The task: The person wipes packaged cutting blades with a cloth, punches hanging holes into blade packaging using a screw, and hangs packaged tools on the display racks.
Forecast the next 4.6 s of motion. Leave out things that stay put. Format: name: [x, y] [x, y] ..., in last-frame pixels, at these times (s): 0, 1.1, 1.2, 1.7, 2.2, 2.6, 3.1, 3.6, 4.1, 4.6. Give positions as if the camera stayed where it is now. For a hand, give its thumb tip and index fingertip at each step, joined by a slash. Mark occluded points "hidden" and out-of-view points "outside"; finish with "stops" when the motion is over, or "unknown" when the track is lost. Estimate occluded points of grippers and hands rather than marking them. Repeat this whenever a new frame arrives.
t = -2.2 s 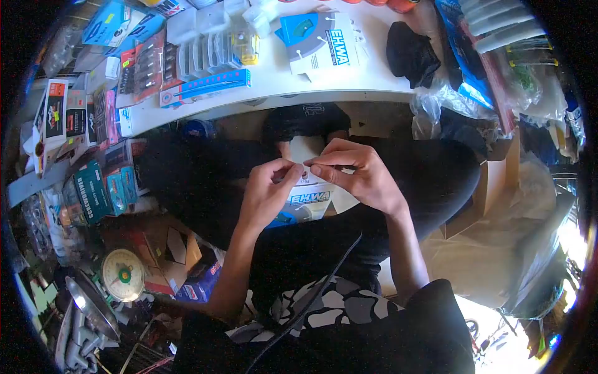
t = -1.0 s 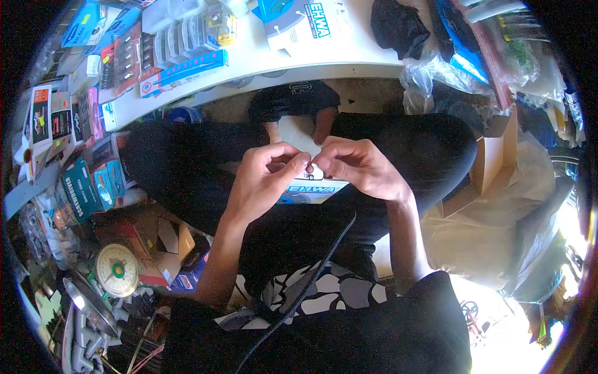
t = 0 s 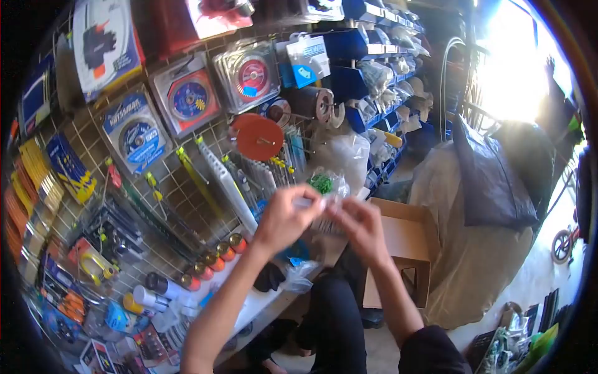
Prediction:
white and blue EHWA blade package: [313, 217] [330, 77] [329, 67] [322, 61] [316, 62] [305, 68] [318, 66] [318, 67] [337, 56] [330, 58]
left hand: [321, 204]/[319, 205] [327, 43]/[320, 43] [327, 38]/[319, 37] [305, 49]/[294, 40] [297, 52]/[289, 44] [286, 60]/[277, 55] [313, 38]/[308, 34] [314, 39]/[310, 39] [331, 27]/[325, 28] [330, 28]/[327, 32]
right hand: [331, 211]/[327, 206] [343, 46]/[340, 45] [341, 39]/[338, 39] [334, 32]/[331, 32] [322, 35]/[320, 37] [312, 40]/[311, 41] [331, 36]/[329, 35] [325, 40]/[326, 39] [337, 25]/[335, 30] [335, 29]/[335, 31]

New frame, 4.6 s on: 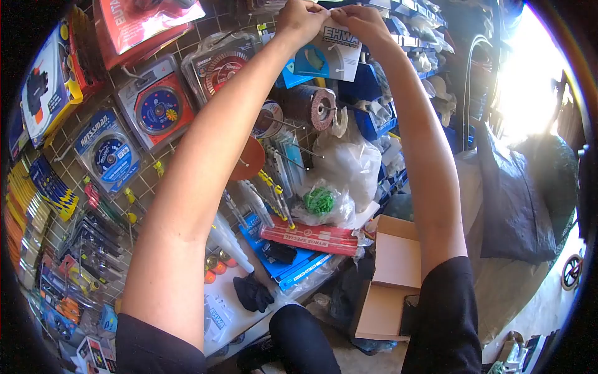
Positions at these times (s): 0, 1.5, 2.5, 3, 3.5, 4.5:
white and blue EHWA blade package: [329, 50] [301, 214] outside outside outside [104, 310]
left hand: [327, 11]/[324, 17] [314, 185]/[313, 182] outside outside outside [87, 289]/[92, 282]
right hand: [333, 13]/[336, 15] [328, 167]/[324, 161] [280, 340]/[278, 335] [233, 350]/[229, 346] [227, 354]/[227, 351] [92, 286]/[96, 273]

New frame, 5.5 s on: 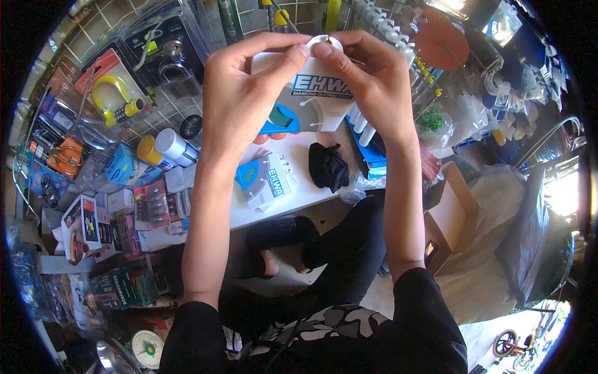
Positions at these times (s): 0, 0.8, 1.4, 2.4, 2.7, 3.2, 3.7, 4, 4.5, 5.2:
white and blue EHWA blade package: [301, 96] [299, 95] [291, 102] [287, 125] [285, 97] [282, 103] [294, 109] [293, 109] [306, 99] hidden
left hand: [302, 51]/[303, 43] [294, 52]/[293, 40] [284, 54]/[300, 37] [297, 55]/[305, 38] [268, 25]/[291, 22] [293, 49]/[285, 48] [312, 51]/[306, 56] [309, 45]/[306, 50] [302, 52]/[302, 50] [289, 60]/[285, 61]
right hand: [324, 50]/[318, 48] [315, 43]/[312, 45] [311, 45]/[310, 50] [315, 57]/[321, 52] [311, 59]/[323, 48] [311, 54]/[317, 47] [313, 40]/[310, 45] [312, 38]/[309, 40] [318, 47]/[318, 41] [304, 40]/[306, 38]

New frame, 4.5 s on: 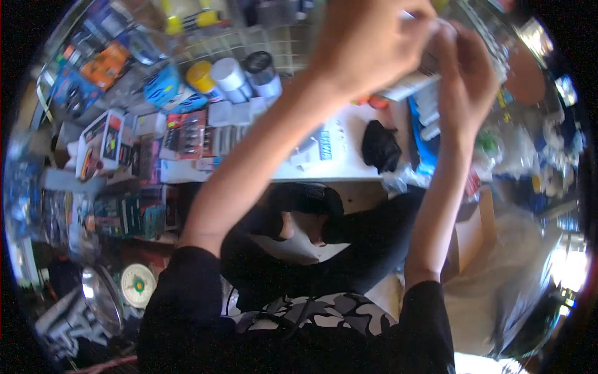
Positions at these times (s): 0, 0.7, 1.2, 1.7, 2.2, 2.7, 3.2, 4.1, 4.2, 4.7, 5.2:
white and blue EHWA blade package: [416, 70] hidden hidden hidden [415, 60] [420, 58] [413, 50] [397, 70] [394, 73] [406, 64] [401, 57]
left hand: [432, 27]/[430, 25] [414, 28]/[411, 26] [404, 29]/[406, 22] [420, 28]/[407, 17] [410, 15]/[406, 14] [406, 18]/[401, 13] [407, 12]/[404, 10] [418, 23]/[409, 17] [420, 27]/[411, 18] [431, 19]/[417, 13] [410, 10]/[401, 4]
right hand: [443, 30]/[439, 25] [433, 18]/[432, 17] [437, 22]/[437, 20] [434, 19]/[435, 22] [424, 14]/[428, 22] [422, 13]/[428, 17] [429, 11]/[430, 9] [433, 20]/[431, 21] [435, 20]/[433, 24] [434, 23]/[427, 23] [419, 16]/[416, 12]

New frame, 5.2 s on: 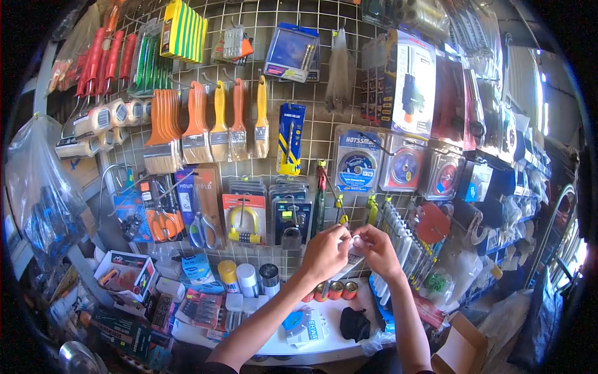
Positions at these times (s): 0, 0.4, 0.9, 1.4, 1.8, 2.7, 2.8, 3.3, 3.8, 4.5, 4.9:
white and blue EHWA blade package: [348, 264] [343, 267] [345, 264] [348, 258] [341, 263] [301, 371] [303, 371] [326, 366] outside outside [259, 366]
left hand: [349, 240]/[346, 237] [348, 239]/[347, 240] [345, 240]/[345, 240] [346, 239]/[346, 240] [345, 237]/[344, 238] [289, 362]/[288, 363] [292, 365]/[291, 365] [314, 365]/[314, 365] [287, 371]/[288, 370] [245, 369]/[246, 366] [235, 365]/[236, 363]
right hand: [354, 240]/[353, 238] [354, 241]/[352, 239] [350, 240]/[351, 241] [351, 241]/[352, 241] [351, 242]/[350, 242] [364, 359]/[363, 358] [373, 359]/[371, 359] outside/[345, 357] outside outside outside

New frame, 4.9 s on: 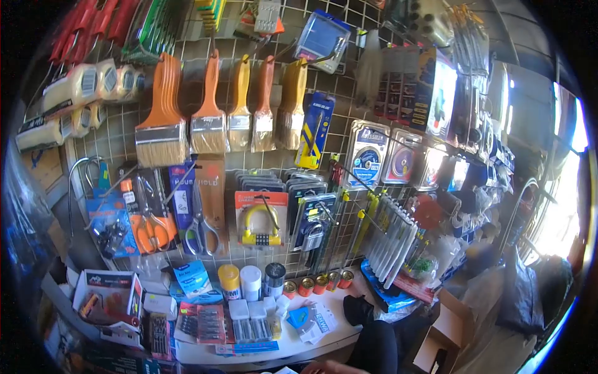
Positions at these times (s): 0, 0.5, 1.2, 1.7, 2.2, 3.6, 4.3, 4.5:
white and blue EHWA blade package: [285, 371] outside outside outside outside [273, 372] outside outside
blue drill bit case: [322, 41] [322, 41] [325, 34] [347, 11] [425, 25] [395, 80] [340, 28] [344, 25]

